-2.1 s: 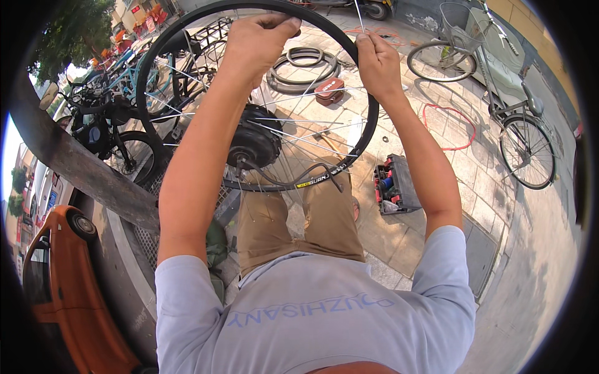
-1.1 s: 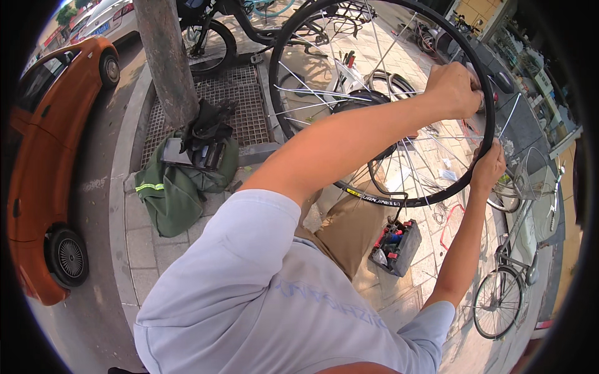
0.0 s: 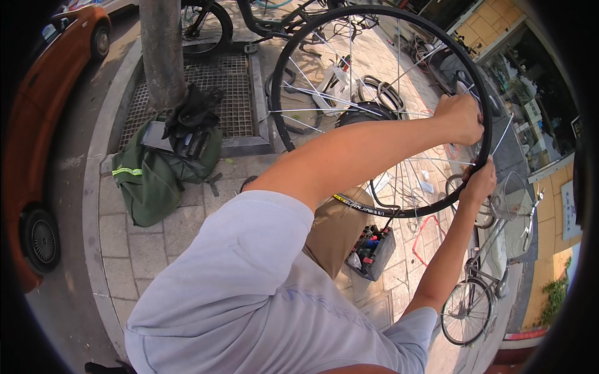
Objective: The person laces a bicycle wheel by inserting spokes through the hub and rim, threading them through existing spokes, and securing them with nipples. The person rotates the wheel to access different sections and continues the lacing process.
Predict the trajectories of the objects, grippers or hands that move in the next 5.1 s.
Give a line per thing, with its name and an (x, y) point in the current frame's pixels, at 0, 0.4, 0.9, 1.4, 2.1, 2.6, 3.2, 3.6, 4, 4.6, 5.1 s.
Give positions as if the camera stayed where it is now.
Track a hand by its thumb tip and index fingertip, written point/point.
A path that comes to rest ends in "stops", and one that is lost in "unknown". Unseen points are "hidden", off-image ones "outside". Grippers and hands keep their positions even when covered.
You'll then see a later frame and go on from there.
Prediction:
loose silver spoke: (502, 136) (502, 139) (501, 139) (501, 141) (502, 140) (503, 139) (504, 139) (504, 138) (505, 139) (507, 154) (506, 160)
left hand: (479, 130)/(477, 128) (477, 137)/(474, 132) (480, 131)/(478, 131) (479, 135)/(479, 132) (480, 133)/(477, 133) (480, 135)/(477, 135) (479, 140)/(477, 136) (483, 135)/(479, 133) (480, 138)/(481, 137) (269, 66)/(278, 65) (288, 65)/(298, 66)
right hand: (490, 158)/(476, 160) (491, 159)/(477, 162) (489, 159)/(476, 161) (490, 161)/(476, 163) (491, 161)/(478, 163) (492, 159)/(479, 162) (493, 159)/(481, 161) (494, 158)/(481, 160) (495, 158)/(481, 161) (491, 178)/(480, 178) (488, 184)/(479, 182)

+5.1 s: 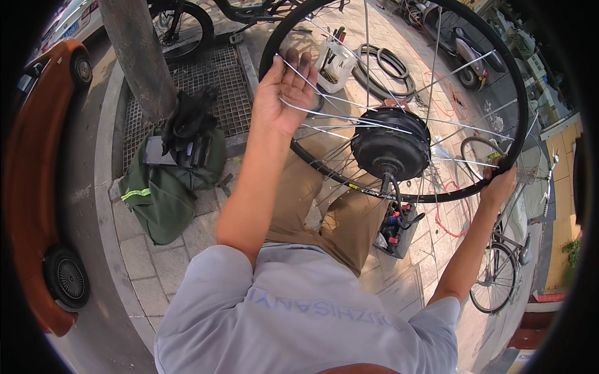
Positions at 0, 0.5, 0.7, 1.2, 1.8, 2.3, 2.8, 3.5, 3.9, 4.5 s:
black bicycle wheel with hub motor: (393, 105) (401, 103) (405, 101) (406, 104) (422, 93) (410, 104) (403, 94) (392, 92) stops
loose silver spoke: (527, 135) (517, 125) (513, 120) (511, 117) (488, 167) (482, 167) hidden hidden hidden hidden
left hand: (277, 58)/(288, 56) (266, 55)/(273, 54) (268, 54)/(275, 51) (266, 46)/(272, 43) outside (313, 2)/(325, 1) (351, 1)/(349, 2) (347, 1)/(356, 2) stops
right hand: (510, 161)/(501, 159) (506, 149)/(493, 148) (503, 145)/(491, 146) (502, 139)/(488, 144) (472, 179)/(464, 175) (466, 180)/(458, 176) (473, 175)/(465, 177) (474, 167)/(466, 170) stops

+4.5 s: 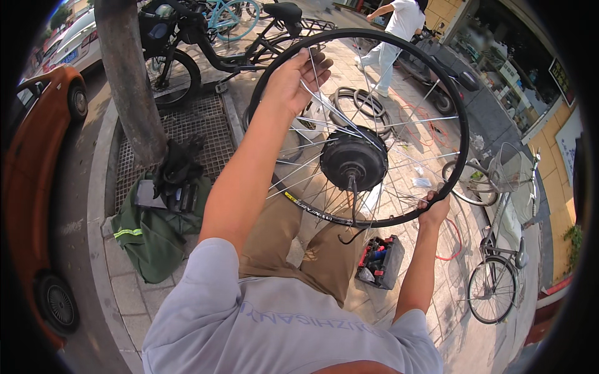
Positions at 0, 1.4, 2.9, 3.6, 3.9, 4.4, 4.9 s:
black bicycle wheel with hub motor: (357, 132) (356, 132) (357, 133) (366, 138) (360, 132) (357, 145) (362, 151)
left hand: (307, 52)/(315, 54) (307, 50)/(316, 57) (263, 89)/(274, 96) (276, 64)/(283, 60) (271, 57)/(278, 61) (250, 131)/(257, 133) (270, 136)/(276, 135)
right hand: (446, 187)/(438, 192) (448, 184)/(441, 189) (446, 181)/(440, 185) (441, 202)/(433, 201) (480, 156)/(468, 155) (474, 75)/(470, 86) (482, 82)/(477, 97)

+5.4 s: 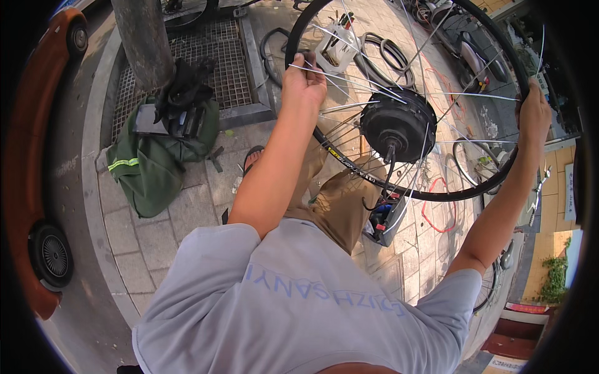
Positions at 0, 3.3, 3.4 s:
black bicycle wheel with hub motor: (404, 99) (408, 114) (409, 104)
left hand: (298, 55)/(299, 56) (292, 35)/(301, 37) (272, 50)/(275, 48)

